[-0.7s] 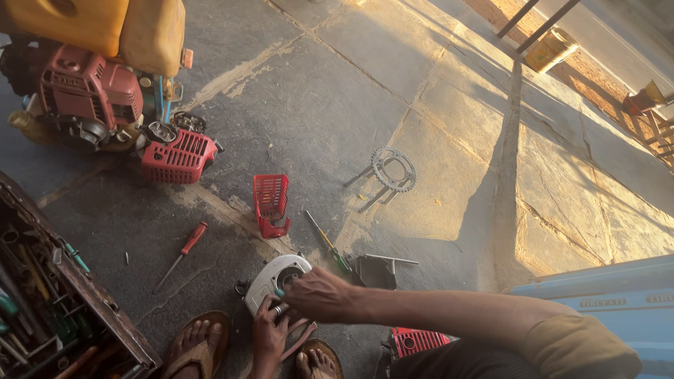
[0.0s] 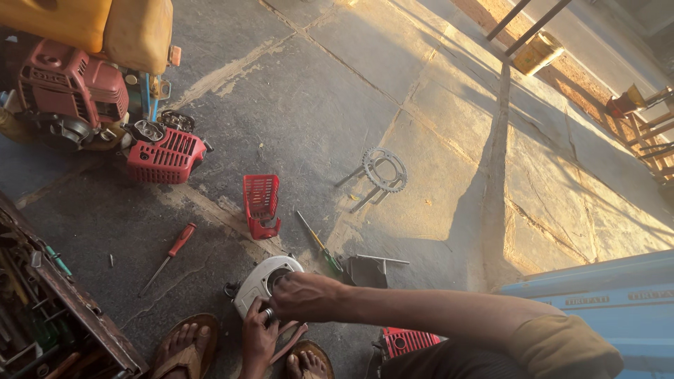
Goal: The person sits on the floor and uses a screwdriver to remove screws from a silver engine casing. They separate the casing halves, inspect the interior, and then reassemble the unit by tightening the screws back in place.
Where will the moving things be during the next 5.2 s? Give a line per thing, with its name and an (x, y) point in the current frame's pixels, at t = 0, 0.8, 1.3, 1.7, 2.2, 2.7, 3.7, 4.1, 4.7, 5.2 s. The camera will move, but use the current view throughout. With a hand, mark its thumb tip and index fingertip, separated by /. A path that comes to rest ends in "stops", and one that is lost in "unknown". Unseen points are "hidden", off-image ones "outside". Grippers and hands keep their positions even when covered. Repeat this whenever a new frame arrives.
silver engine casing: (268, 285) (267, 287) (267, 285) (271, 284) (285, 287) (279, 292) (286, 294) (288, 297) stops
left hand: (277, 318)/(277, 313) (279, 318)/(276, 302) (281, 318)/(276, 307) (286, 322)/(273, 298) (282, 332)/(262, 281) (287, 329)/(261, 270) (292, 331)/(258, 281) (288, 323)/(261, 279) (276, 322)/(266, 282) (281, 330)/(264, 283)
right hand: (289, 305)/(288, 298) (279, 319)/(264, 309) (280, 320)/(268, 309) (285, 314)/(275, 311) (293, 329)/(297, 322) (291, 328)/(275, 316) (291, 338)/(295, 333) (293, 342)/(297, 337) (282, 347)/(291, 343) (289, 341)/(291, 335)

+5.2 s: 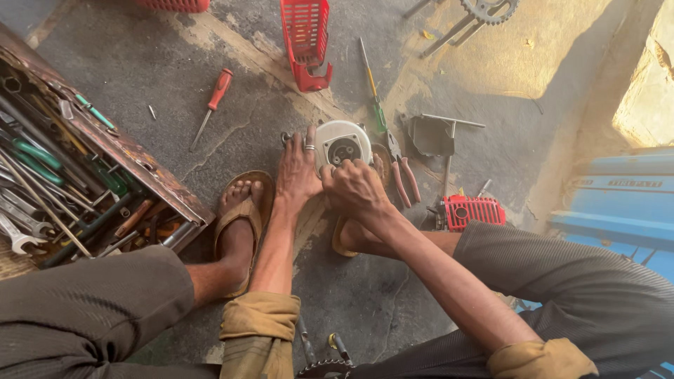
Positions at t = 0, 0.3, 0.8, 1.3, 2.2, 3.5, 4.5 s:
silver engine casing: (337, 146) (333, 146) (329, 146) (332, 152) (330, 154) (315, 146) (317, 145)
left hand: (326, 173)/(309, 124) (321, 177)/(305, 124) (327, 182)/(301, 125) (333, 188)/(303, 127) (333, 191)/(302, 125) (365, 162)/(366, 156) (365, 162)/(369, 156)
right hand: (335, 185)/(338, 180) (347, 190)/(348, 189) (347, 184)/(348, 186) (396, 175)/(388, 170) (385, 177)/(375, 164) (390, 143)/(369, 121) (397, 155)/(377, 139)

